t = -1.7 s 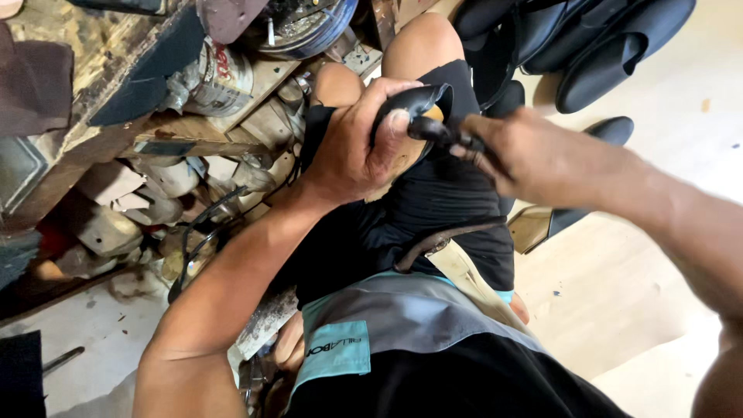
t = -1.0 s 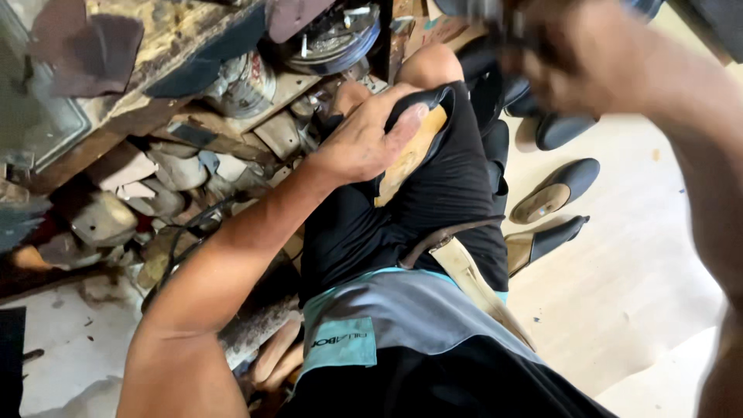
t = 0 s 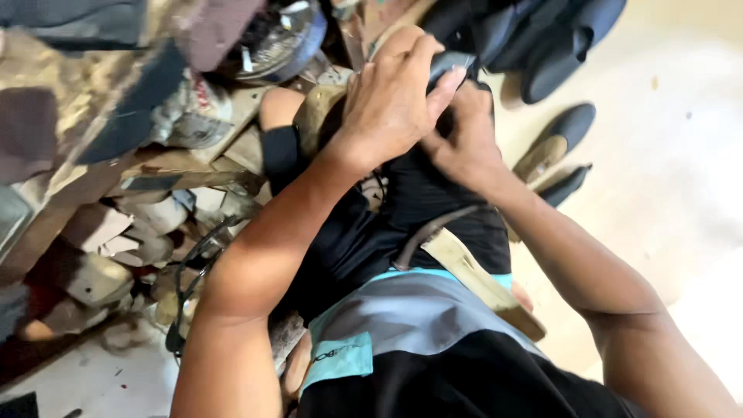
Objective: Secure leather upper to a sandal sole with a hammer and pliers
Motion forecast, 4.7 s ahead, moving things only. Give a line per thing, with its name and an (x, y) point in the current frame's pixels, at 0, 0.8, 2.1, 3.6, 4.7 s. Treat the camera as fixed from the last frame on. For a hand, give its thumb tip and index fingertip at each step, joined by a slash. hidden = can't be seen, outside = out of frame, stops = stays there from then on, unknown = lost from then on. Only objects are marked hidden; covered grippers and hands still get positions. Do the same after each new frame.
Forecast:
black leather sandal on wooden last: (435, 79) (458, 95) (445, 98) (415, 130) (411, 131)
wooden-handled cobbler hammer: (462, 265) (628, 130) (584, 108) (635, 125) (495, 159)
left hand: (458, 72)/(439, 48) (485, 99)/(478, 72) (473, 104)/(461, 82) (461, 101)/(461, 91) (450, 93)/(456, 82)
right hand: (419, 129)/(443, 104) (595, 143)/(604, 133) (547, 143)/(578, 101) (606, 123)/(630, 76) (470, 146)/(485, 103)

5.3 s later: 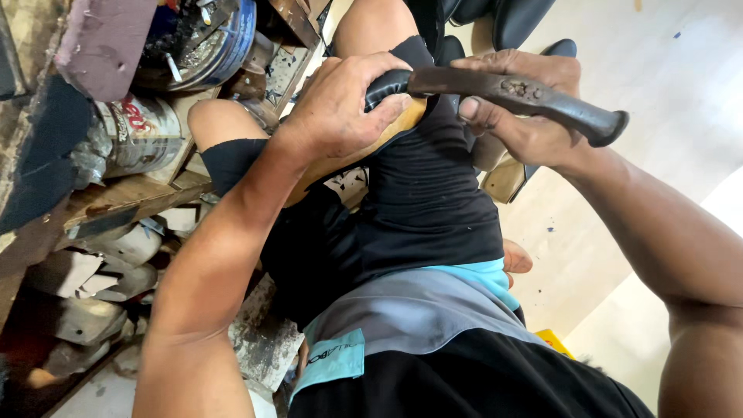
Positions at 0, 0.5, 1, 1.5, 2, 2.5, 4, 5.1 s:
black leather sandal on wooden last: (371, 142) (371, 136) (359, 140) (367, 137) (351, 135) (359, 144) (361, 142) (286, 158)
wooden-handled cobbler hammer: (517, 99) (513, 85) (490, 135) (519, 115) (469, 153) (506, 98) (507, 88) (512, 129)
left hand: (403, 98)/(408, 76) (405, 93)/(411, 68) (408, 81)/(417, 65) (402, 92)/(415, 70) (393, 91)/(404, 62) (388, 101)/(398, 73) (385, 100)/(402, 64) (179, 68)/(241, 115)
right hand: (461, 105)/(459, 66) (453, 100)/(442, 64) (449, 88)/(450, 123) (469, 115)/(471, 71) (436, 141)/(447, 93) (453, 110)/(452, 65) (447, 104)/(444, 69) (473, 171)/(533, 111)

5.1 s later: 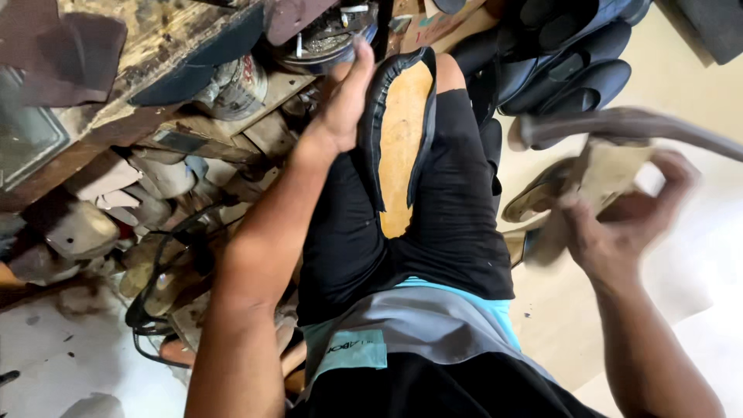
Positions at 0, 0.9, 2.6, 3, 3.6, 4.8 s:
black leather sandal on wooden last: (399, 139) (399, 132) (400, 137) (401, 140) (421, 144) (534, 152)
wooden-handled cobbler hammer: (604, 168) (535, 101) (447, 142) (470, 85) (506, 82) (674, 200)
left hand: (368, 40)/(379, 94) (351, 30)/(441, 56) (340, 25)/(400, 64) (350, 27)/(421, 47) (411, 41)/(395, 80) (550, 177)/(559, 129)
right hand: (560, 193)/(624, 161) (508, 189)/(498, 173) (452, 153)/(450, 156) (475, 123)/(473, 112) (485, 123)/(501, 110) (638, 211)/(651, 206)

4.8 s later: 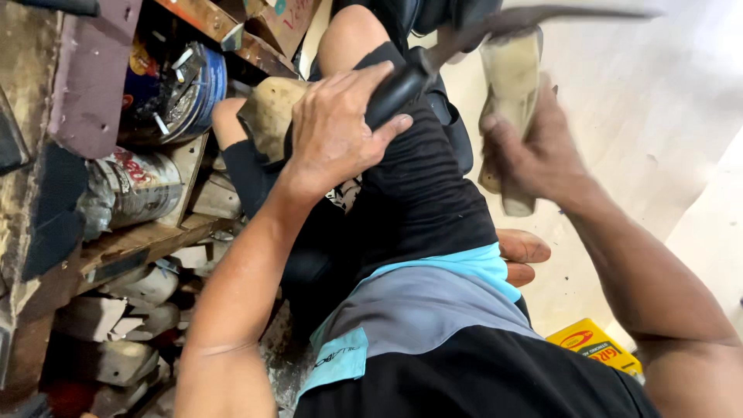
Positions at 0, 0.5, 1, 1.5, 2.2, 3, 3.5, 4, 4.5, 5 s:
black leather sandal on wooden last: (377, 107) (375, 99) (364, 99) (264, 80) (273, 232) (305, 238) (295, 228) (279, 226) (235, 228) (268, 237)
wooden-handled cobbler hammer: (513, 81) (519, 107) (504, 171) (468, 300) (468, 238) (384, 66) (399, 83) (401, 135) (436, 222) (427, 238)
left hand: (408, 120)/(386, 68) (407, 117)/(384, 64) (379, 129)/(382, 61) (170, 91)/(239, 99) (273, 210)/(241, 158) (311, 207)/(295, 159) (280, 195)/(266, 147) (250, 193)/(232, 144) (185, 191)/(146, 152) (156, 184)/(143, 118)
right hand: (499, 107)/(520, 88) (498, 147)/(510, 121) (492, 198)/(491, 192) (352, 233)/(358, 140) (466, 258)/(472, 234) (411, 94)/(397, 70) (396, 110)/(395, 45) (379, 154)/(384, 88) (428, 225)/(431, 205) (362, 315)/(356, 244)

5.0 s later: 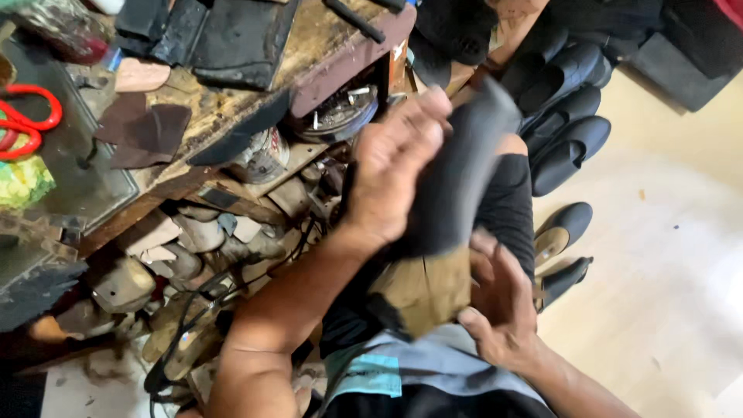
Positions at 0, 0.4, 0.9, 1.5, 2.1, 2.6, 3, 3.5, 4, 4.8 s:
black leather sandal on wooden last: (447, 215) (430, 222) (428, 175) (374, 176) (371, 184) (369, 183) (363, 177) (376, 183) (373, 148) (445, 159)
black-handled metal pliers: (360, 14) (360, 14) (360, 14) (360, 14) (360, 14) (360, 14) (360, 14) (360, 14) (412, 66) (505, 159)
left hand: (436, 138)/(441, 103) (419, 176)/(429, 161) (400, 141)/(401, 113) (346, 146)/(343, 141) (329, 145)/(320, 158) (322, 151)/(317, 158) (319, 149)/(316, 151) (308, 158)/(311, 159) (349, 128)/(323, 101) (460, 161)/(451, 127)
right hand: (461, 320)/(486, 260) (416, 264)/(447, 223) (433, 206)/(432, 144) (364, 139)/(370, 138) (348, 142)/(359, 150) (345, 144)/(355, 149) (343, 140)/(351, 142) (335, 110)/(337, 100) unknown

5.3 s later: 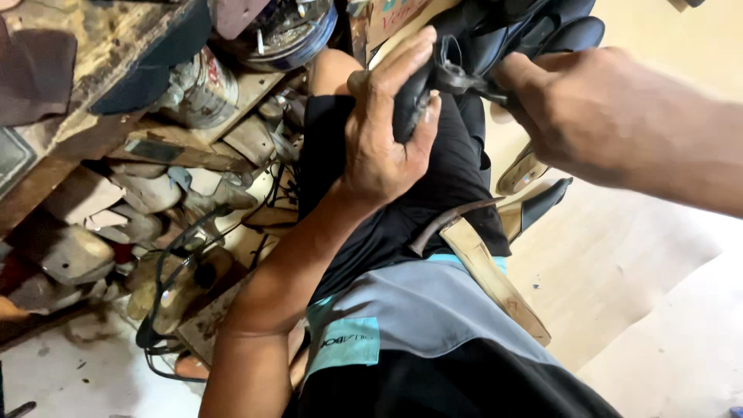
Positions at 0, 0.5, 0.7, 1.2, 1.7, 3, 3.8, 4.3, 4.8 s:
black leather sandal on wooden last: (409, 93) (408, 85) (403, 85) (396, 78) (418, 97) (398, 96) (410, 62) (380, 106) (354, 94)
black-handled metal pliers: (485, 88) (488, 78) (481, 78) (480, 68) (505, 78) (471, 89) (486, 61) (436, 88) (430, 102)
left hand: (434, 92)/(424, 52) (430, 81)/(423, 34) (427, 83)/(416, 37) (422, 80)/(410, 32) (436, 97)/(433, 58) (414, 97)/(406, 54) (432, 62)/(419, 11) (358, 71)/(376, 36) (346, 98)/(366, 60)
right hand: (522, 104)/(534, 105) (506, 95)/(499, 106) (520, 97)/(519, 80) (500, 95)/(522, 83) (505, 106)/(544, 134) (459, 112)/(461, 132) (487, 90)/(500, 83) (472, 94)/(466, 91) (460, 91)/(449, 75)

